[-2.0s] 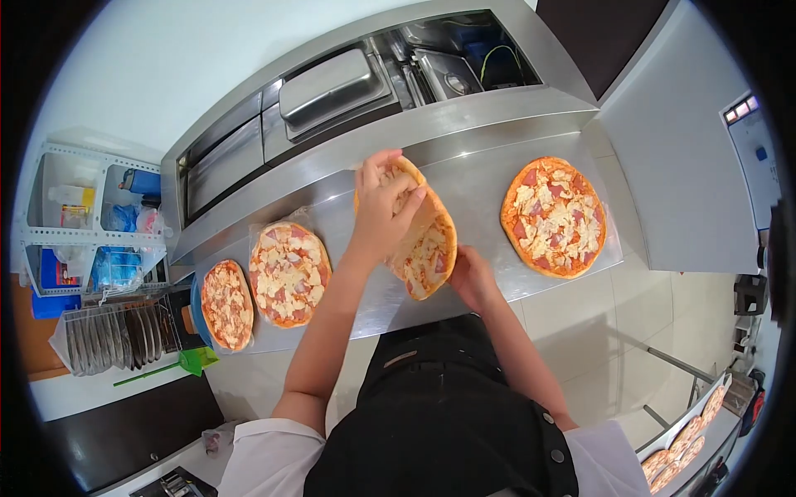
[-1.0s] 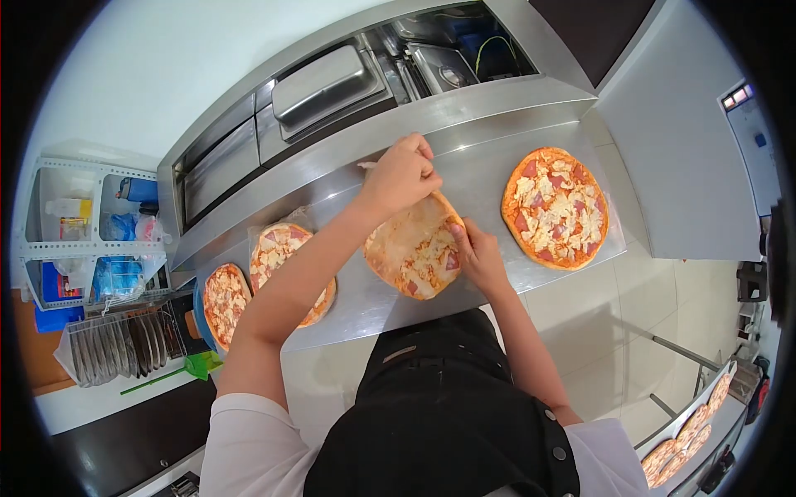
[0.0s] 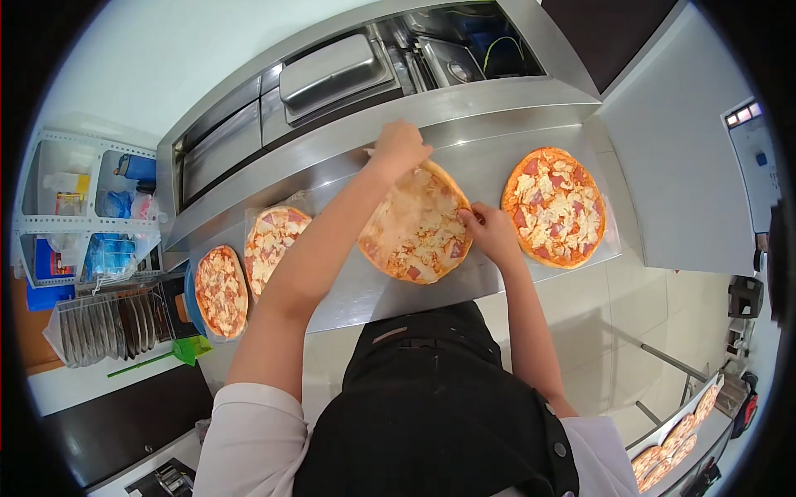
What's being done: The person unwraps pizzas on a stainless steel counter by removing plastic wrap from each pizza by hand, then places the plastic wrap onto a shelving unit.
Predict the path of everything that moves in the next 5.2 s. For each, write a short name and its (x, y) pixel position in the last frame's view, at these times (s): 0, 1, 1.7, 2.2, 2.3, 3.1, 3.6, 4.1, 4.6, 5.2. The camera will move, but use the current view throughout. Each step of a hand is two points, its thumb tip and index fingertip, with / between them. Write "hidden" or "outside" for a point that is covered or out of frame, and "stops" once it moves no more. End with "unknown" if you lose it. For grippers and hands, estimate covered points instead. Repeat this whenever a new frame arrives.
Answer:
ham pizza with shredded cheese: (417, 225) (416, 240) (423, 233) (416, 239) (412, 239) (420, 245) (428, 246) (431, 247) (433, 230) (422, 206)
clear plastic wrap: (398, 211) (383, 229) (389, 218) (376, 230) (377, 227) (377, 237) (362, 224) (317, 209) (279, 181) (227, 210)
left hand: (421, 149)/(407, 157) (409, 177)/(402, 194) (374, 162)/(377, 176) (364, 188)/(368, 208) (369, 223)/(367, 239) (373, 260)/(373, 278) (317, 206)/(323, 219) (257, 161)/(263, 175) (181, 138)/(196, 141) (214, 118)/(223, 140)
right hand: (467, 219)/(471, 223) (465, 233)/(461, 240) (458, 217)/(458, 225) (457, 226)/(455, 233) (458, 227)/(455, 234) (402, 295)/(400, 295) (425, 295)/(423, 298) (431, 301)/(433, 302) (422, 292)/(421, 292) (497, 234)/(501, 221)

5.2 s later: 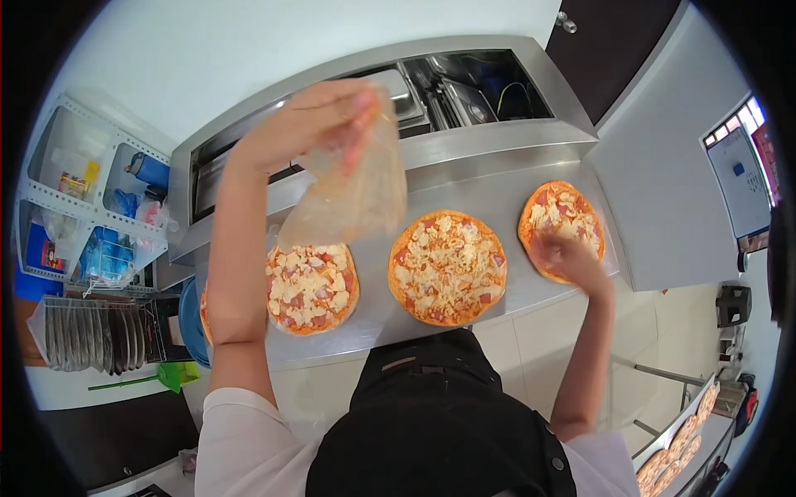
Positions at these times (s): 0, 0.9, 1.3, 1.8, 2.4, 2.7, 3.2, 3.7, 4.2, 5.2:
clear plastic wrap: (352, 184) (528, 256) (497, 307) (425, 423) outside outside outside outside outside outside
left hand: (368, 94)/(363, 118) (360, 235)/(463, 228) (340, 329)/(403, 255) (353, 457)/(399, 417) outside outside outside outside outside outside
right hand: (539, 242)/(536, 234) (626, 183)/(589, 184) (599, 239)/(526, 291) (464, 329)/(411, 383) outside outside outside outside outside outside

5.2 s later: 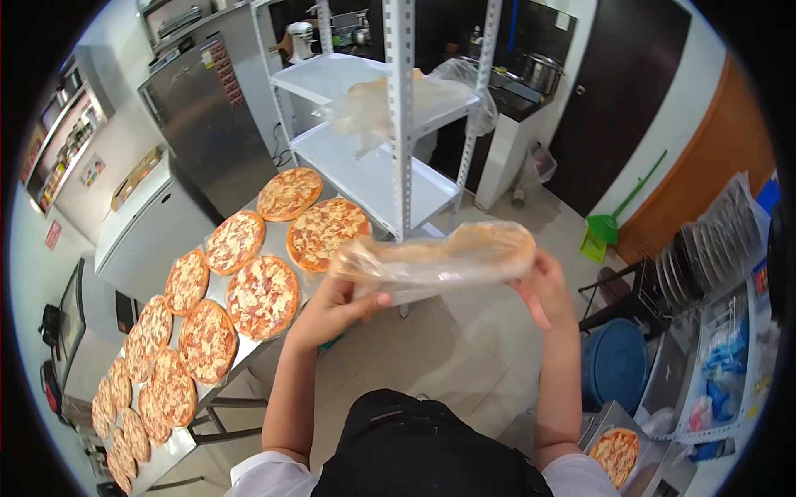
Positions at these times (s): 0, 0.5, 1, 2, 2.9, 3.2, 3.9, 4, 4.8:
clear plastic wrap: (435, 261) (263, 74) (353, 69) hidden hidden hidden hidden hidden hidden
left hand: (386, 300)/(383, 274) (222, 111)/(225, 106) (343, 90)/(340, 76) outside outside outside outside outside outside
right hand: (517, 268)/(511, 244) (331, 43)/(332, 35) (350, 78)/(352, 51) outside outside outside outside outside outside

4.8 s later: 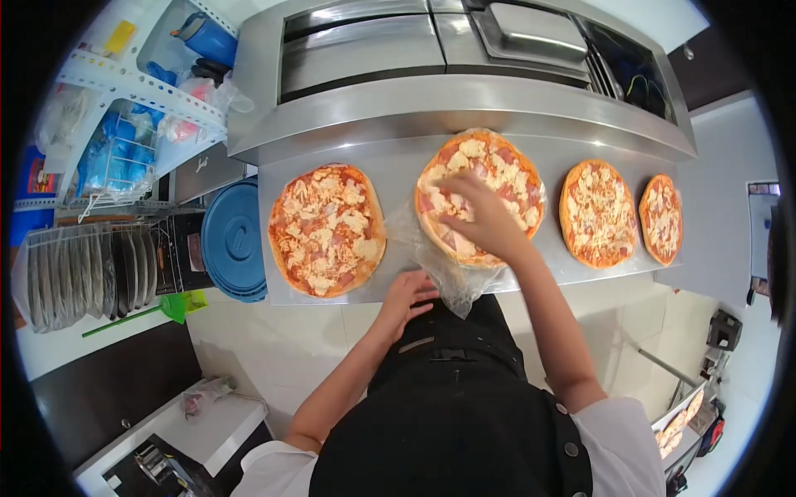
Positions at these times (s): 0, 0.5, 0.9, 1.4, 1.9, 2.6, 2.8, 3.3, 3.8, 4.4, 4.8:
ham pizza with cheese chunks: (480, 198) (481, 201) (502, 224) stops
clear plastic wrap: (464, 227) (477, 230) (510, 251) (519, 255) (519, 252) (518, 248) (524, 254) (530, 244) (530, 241) (524, 250) (510, 248)
left hand: (426, 280)/(428, 276) (435, 283)/(437, 289) (523, 352)/(517, 348) (529, 322)/(525, 314) (530, 310)/(530, 307) (531, 246)/(533, 247) (539, 274)/(541, 266) (551, 271)/(557, 263) (553, 254)/(549, 251) (514, 307)/(484, 278) (491, 293)/(489, 292)
right hand: (448, 219)/(440, 187) (494, 280)/(486, 285) (573, 278)/(561, 277) (542, 313)/(537, 307) (540, 304)/(536, 303) (538, 303)/(535, 305) (560, 314)/(559, 310) (544, 298)/(554, 273) (534, 284)/(526, 285) (532, 293)/(528, 282) (521, 293)/(525, 280)

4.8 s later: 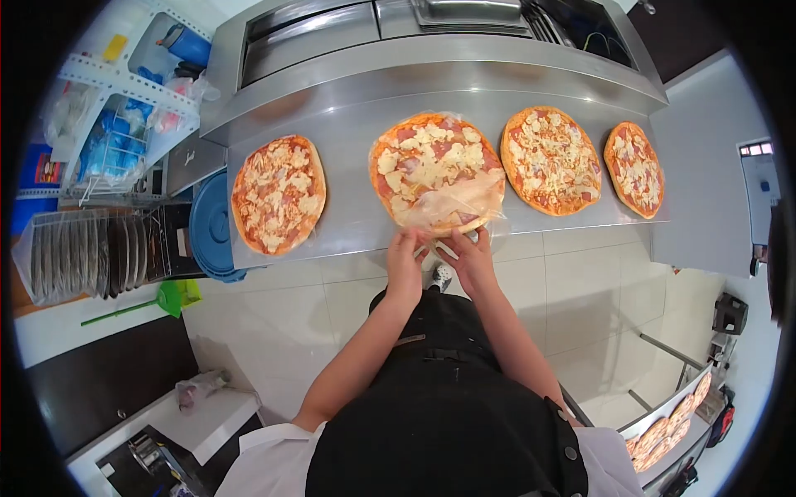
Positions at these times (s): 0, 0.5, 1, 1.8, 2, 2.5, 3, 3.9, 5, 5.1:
ham pizza with cheese chunks: (437, 174) (442, 182) (445, 171) (433, 163) (428, 159) (429, 166) (418, 170) (410, 167) stops
clear plastic wrap: (443, 190) (440, 188) (453, 170) (439, 163) (436, 158) (440, 172) (430, 170) (413, 168) (414, 176) (414, 175)
left hand: (419, 231)/(419, 232) (369, 185)/(370, 185) (492, 223)/(503, 221) (510, 193)/(501, 189) (515, 170)/(505, 168) (495, 131)/(487, 131) (430, 168)/(417, 170) (373, 170)/(373, 168) (354, 171)/(358, 161) (370, 158)/(373, 148)
right hand: (455, 233)/(463, 223) (466, 235)/(471, 221) (461, 233)/(477, 213) (462, 211)/(466, 201) (472, 190)/(469, 189) (475, 197)/(470, 194) (468, 205)/(460, 203) (453, 199)/(451, 200) (446, 207)/(444, 205) (447, 207)/(445, 206)

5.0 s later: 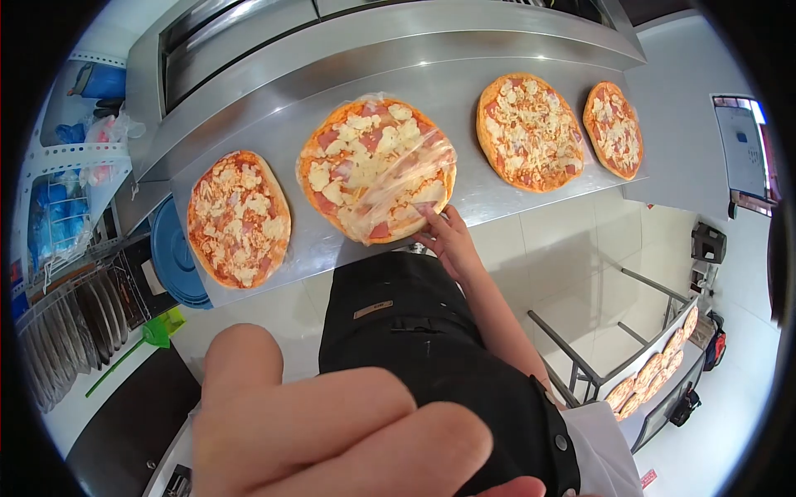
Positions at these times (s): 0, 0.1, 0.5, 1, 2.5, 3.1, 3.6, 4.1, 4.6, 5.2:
clear plastic wrap: (386, 178) (386, 177) (383, 176) (379, 176) (390, 166) (380, 154) (372, 156) (370, 164) (363, 168) (358, 169)
left hand: (364, 318)/(364, 301) (383, 300)/(383, 282) (347, 194)/(341, 193) (343, 237)/(353, 235) (430, 135)/(420, 145) (394, 95)/(392, 104) (348, 81)/(344, 92) (354, 176)/(340, 192) (331, 216)/(325, 219) (297, 190)/(302, 192)
right hand: (430, 212)/(425, 207) (431, 212)/(426, 207) (418, 222)/(421, 205) (405, 224)/(415, 200) (454, 174)/(445, 176) (442, 182)/(438, 180) (453, 203)/(449, 200) (453, 199)/(444, 195) (440, 217)/(444, 195) (445, 227)/(449, 203)

